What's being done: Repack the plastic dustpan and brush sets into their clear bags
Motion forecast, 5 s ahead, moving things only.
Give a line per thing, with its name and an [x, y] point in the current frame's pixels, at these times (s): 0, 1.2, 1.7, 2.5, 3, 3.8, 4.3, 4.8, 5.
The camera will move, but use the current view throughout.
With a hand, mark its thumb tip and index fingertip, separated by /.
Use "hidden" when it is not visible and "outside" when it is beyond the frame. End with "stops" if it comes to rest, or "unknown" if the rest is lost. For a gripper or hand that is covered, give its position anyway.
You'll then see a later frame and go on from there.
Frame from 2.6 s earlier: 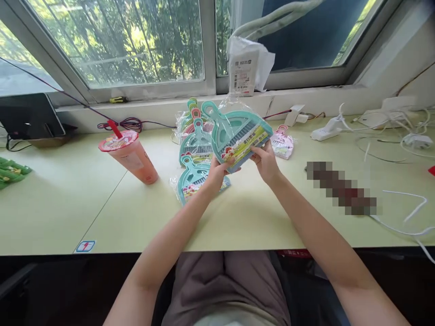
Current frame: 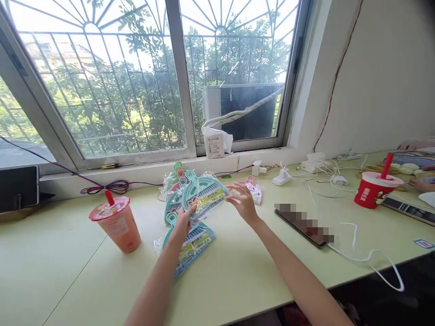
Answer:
teal dustpan and brush set in clear bag: [204, 196] [218, 191] [210, 194] [207, 201] [198, 217] [179, 220] [183, 205] [186, 191] [186, 190]
blue dustpan and brush set in clear bag: [190, 244] [190, 244] [190, 244] [190, 244] [186, 241] [187, 236] [188, 221] hidden hidden
right hand: [230, 197]/[224, 197] [230, 196]/[230, 194] [224, 203]/[224, 197] [228, 204]/[228, 196] [218, 223]/[215, 218] [201, 225]/[204, 209] [197, 216]/[199, 207] [199, 200]/[201, 189] [199, 201]/[202, 189]

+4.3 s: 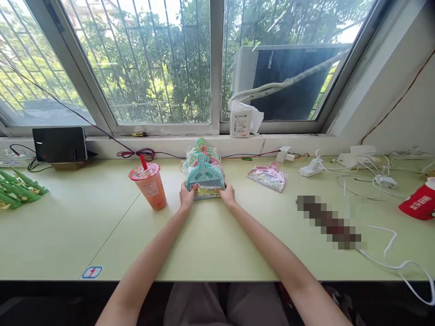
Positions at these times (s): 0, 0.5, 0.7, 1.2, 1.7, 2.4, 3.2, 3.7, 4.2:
teal dustpan and brush set in clear bag: [205, 177] [207, 166] [208, 165] [208, 170] [208, 168] [211, 173] [212, 183] [218, 201] [218, 201]
pink dustpan: [268, 177] [268, 177] [268, 177] [268, 177] [268, 177] [269, 174] [247, 171] [230, 179] [227, 174]
pink brush with white bristles: [268, 175] [268, 175] [268, 175] [268, 175] [268, 175] [270, 172] [247, 168] [229, 177] [226, 172]
colorful printed label card: [266, 181] [266, 181] [266, 181] [266, 181] [266, 181] [267, 178] [245, 177] [229, 190] [231, 182]
clear plastic bag: [268, 177] [268, 177] [268, 177] [268, 177] [268, 177] [269, 175] [246, 169] [230, 178] [226, 171]
left hand: [197, 184]/[189, 180] [201, 173]/[190, 168] [199, 174]/[191, 170] [197, 176]/[192, 174] [226, 181]/[228, 180] [218, 187]/[221, 187] [218, 180]/[225, 188] [221, 185]/[219, 176] [218, 179]/[213, 171]
right hand: [215, 189]/[217, 182] [218, 176]/[221, 165] [218, 176]/[221, 166] [220, 175]/[221, 167] [220, 176]/[216, 172] [285, 177]/[290, 173] [258, 178]/[265, 170] [235, 188]/[232, 183] [235, 184]/[234, 190]

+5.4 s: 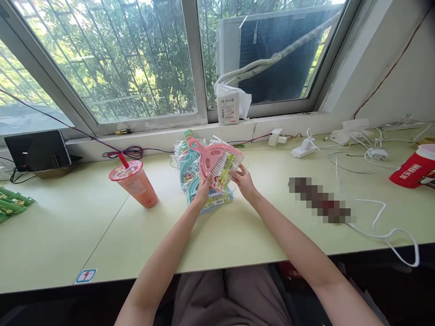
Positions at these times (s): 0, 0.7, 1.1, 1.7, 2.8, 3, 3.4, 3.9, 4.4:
pink dustpan: [219, 163] [237, 154] [243, 154] [239, 155] [216, 160] [223, 164] [222, 164] [211, 161] [179, 152]
pink brush with white bristles: [217, 161] [236, 152] [241, 151] [238, 152] [224, 158] [227, 161] [225, 162] [215, 162] [248, 169]
colorful printed label card: [226, 172] [243, 161] [246, 161] [243, 163] [283, 170] stops
clear plastic bag: [212, 159] [179, 149] [176, 155] [169, 163] [160, 183] stops
left hand: [210, 170]/[210, 165] [171, 166]/[179, 163] [175, 163]/[180, 160] [184, 164]/[191, 157] [214, 172]/[210, 166] [222, 180]/[217, 167] [220, 181]/[215, 167] [210, 173]/[205, 162] [158, 157]/[172, 162]
right hand: [230, 170]/[232, 164] [246, 162]/[249, 157] [248, 163]/[254, 159] [245, 163]/[250, 159] [222, 169]/[223, 166] [222, 173]/[226, 164] [222, 160]/[223, 155] [215, 157]/[218, 156] [242, 161]/[245, 165]

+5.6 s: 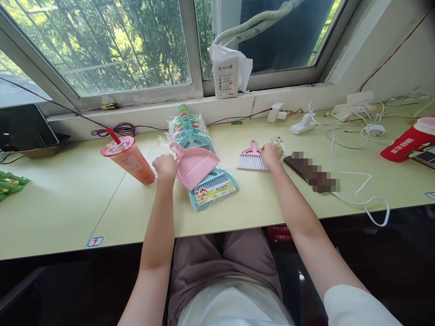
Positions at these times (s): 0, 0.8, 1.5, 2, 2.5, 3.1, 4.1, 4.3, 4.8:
pink dustpan: [196, 166] [218, 164] [220, 164] [221, 156] [206, 146] [207, 148] [210, 150] [214, 148] [213, 145]
pink brush with white bristles: hidden [217, 158] [218, 158] [220, 152] [205, 144] [205, 146] [208, 147] [213, 146] [210, 142]
colorful printed label card: [279, 147] [279, 147] [279, 147] [279, 147] [268, 145] [241, 149] [218, 159] stops
left hand: [178, 160]/[171, 162] [207, 146]/[213, 148] [213, 152]/[214, 148] [213, 152]/[215, 149] [197, 147]/[198, 145] [199, 149]/[198, 148] [206, 152]/[203, 148] [212, 157]/[205, 145] [208, 155]/[201, 142]

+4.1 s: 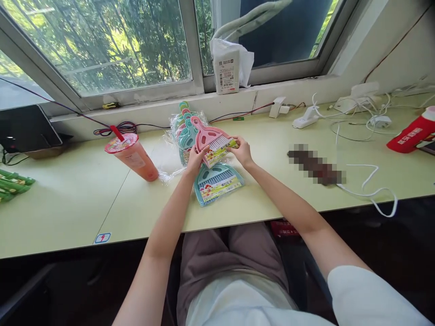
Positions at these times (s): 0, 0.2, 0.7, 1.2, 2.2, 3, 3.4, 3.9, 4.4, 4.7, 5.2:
pink dustpan: [213, 143] [217, 141] [215, 139] [213, 135] [234, 126] [235, 128] [231, 133] [231, 133] [228, 143] [225, 149] [225, 148]
pink brush with white bristles: [211, 140] [216, 139] [213, 135] [211, 132] [231, 122] [232, 126] [227, 131] [228, 130] [225, 142] [223, 147] [222, 146]
colorful printed label card: [222, 151] [223, 148] [221, 148] [219, 144] [237, 133] [240, 133] [236, 138] [239, 136] [236, 143] [234, 148] [232, 148]
clear plastic bag: [171, 163] [171, 163] [171, 163] [171, 163] [185, 142] [182, 141] [187, 140] [188, 135] [178, 129] [177, 130] [180, 133]
left hand: [210, 145]/[206, 142] [215, 150]/[208, 138] [211, 148]/[204, 135] [210, 147]/[202, 137] [201, 151]/[203, 140] [192, 155]/[193, 142] [192, 160]/[191, 144] [188, 149]/[190, 138] [183, 147]/[173, 134] [179, 146]/[176, 137] [174, 141]/[173, 144]
right hand: [224, 148]/[227, 138] [226, 143]/[229, 135] [225, 144]/[228, 134] [220, 143]/[223, 143] [240, 133]/[244, 131] [243, 134]/[246, 130] [241, 135]/[242, 131] [242, 135]/[243, 131] [237, 143]/[239, 138] [236, 146]/[236, 142] [234, 145]/[235, 141]

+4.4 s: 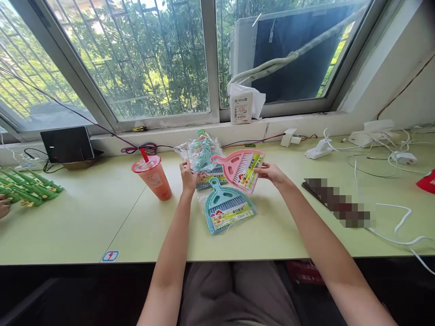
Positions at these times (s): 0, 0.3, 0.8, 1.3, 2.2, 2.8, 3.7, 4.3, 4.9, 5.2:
pink dustpan: [242, 169] [239, 174] [239, 173] [243, 161] [237, 160] [239, 155] stops
pink brush with white bristles: [239, 168] [237, 172] [236, 171] [240, 159] [234, 158] [236, 153] stops
colorful printed label card: [251, 171] [249, 175] [247, 176] [249, 166] [245, 166] stops
clear plastic bag: [197, 154] [196, 155] [198, 157] [204, 150] [219, 147] [233, 149] [232, 147] [237, 154] stops
left hand: [198, 169]/[191, 157] [196, 168]/[193, 160] [192, 164]/[190, 166] [203, 165]/[202, 163] [206, 160]/[215, 154] [227, 167]/[234, 162] [233, 172]/[231, 166] [235, 170]/[235, 166] [235, 172]/[233, 165] [236, 174]/[235, 167]
right hand: [251, 170]/[253, 166] [250, 173]/[250, 168] [247, 172]/[249, 168] [250, 165]/[254, 163] [246, 166]/[248, 165] [246, 165]/[250, 164] [249, 160]/[251, 160] [247, 163]/[253, 162] [246, 163]/[251, 162] [244, 166]/[248, 161]

